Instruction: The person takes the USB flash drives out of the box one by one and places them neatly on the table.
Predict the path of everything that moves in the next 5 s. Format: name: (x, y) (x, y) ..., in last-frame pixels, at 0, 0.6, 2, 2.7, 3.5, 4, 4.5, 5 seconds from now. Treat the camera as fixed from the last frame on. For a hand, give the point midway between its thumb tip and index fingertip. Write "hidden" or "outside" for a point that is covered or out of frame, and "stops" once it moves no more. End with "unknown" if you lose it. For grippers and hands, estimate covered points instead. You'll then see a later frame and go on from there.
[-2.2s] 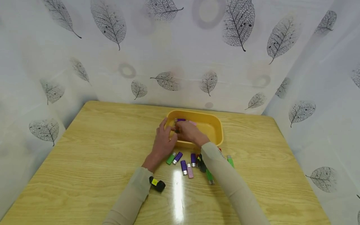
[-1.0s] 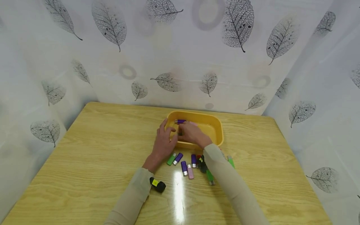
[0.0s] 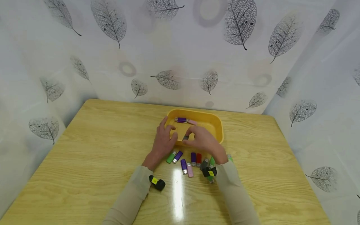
gray USB flash drive: (186, 137) (181, 149) (171, 168) stops
right hand: (184, 141) (180, 152) (169, 173) (169, 172) (169, 169) (187, 130) (181, 128) (184, 128)

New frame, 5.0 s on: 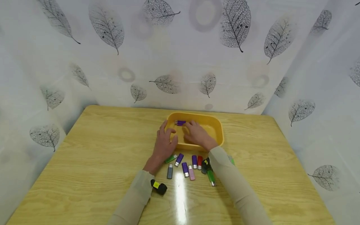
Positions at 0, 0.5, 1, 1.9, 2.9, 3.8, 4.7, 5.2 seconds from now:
right hand: (184, 131) (187, 130) (191, 131) (195, 129) (192, 131) (193, 131) (193, 132) (191, 135)

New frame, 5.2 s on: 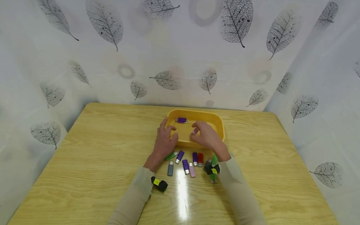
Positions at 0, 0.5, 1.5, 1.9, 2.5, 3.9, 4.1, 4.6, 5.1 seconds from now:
pink USB flash drive: (195, 131) (194, 139) (190, 160) (180, 173) stops
right hand: (191, 132) (190, 140) (187, 164) (178, 177) (176, 179) (187, 124) (184, 122) (183, 124) (181, 125)

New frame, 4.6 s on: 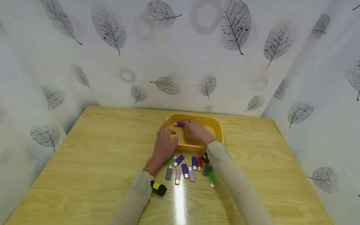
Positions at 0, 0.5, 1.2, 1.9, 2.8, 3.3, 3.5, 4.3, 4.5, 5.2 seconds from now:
metallic purple USB flash drive: (181, 124) (180, 125) (182, 126) (184, 131) (187, 135) (189, 135) (191, 134) (216, 133) (218, 134) (230, 144)
right hand: (183, 128) (181, 129) (183, 130) (182, 133) (185, 137) (189, 139) (190, 138) (213, 135) (216, 137) (228, 146)

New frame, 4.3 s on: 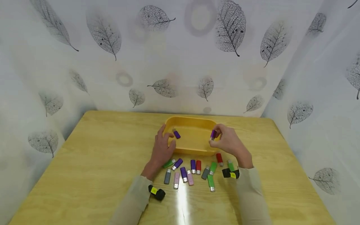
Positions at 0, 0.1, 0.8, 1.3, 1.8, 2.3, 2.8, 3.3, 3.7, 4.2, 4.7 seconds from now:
metallic purple USB flash drive: (213, 135) (216, 137) (228, 146) (227, 150) (227, 151) (227, 148) (226, 150) stops
right hand: (211, 138) (214, 140) (226, 148) (225, 153) (225, 153) (225, 150) (224, 151) (226, 135) (212, 137) (190, 138) (175, 136)

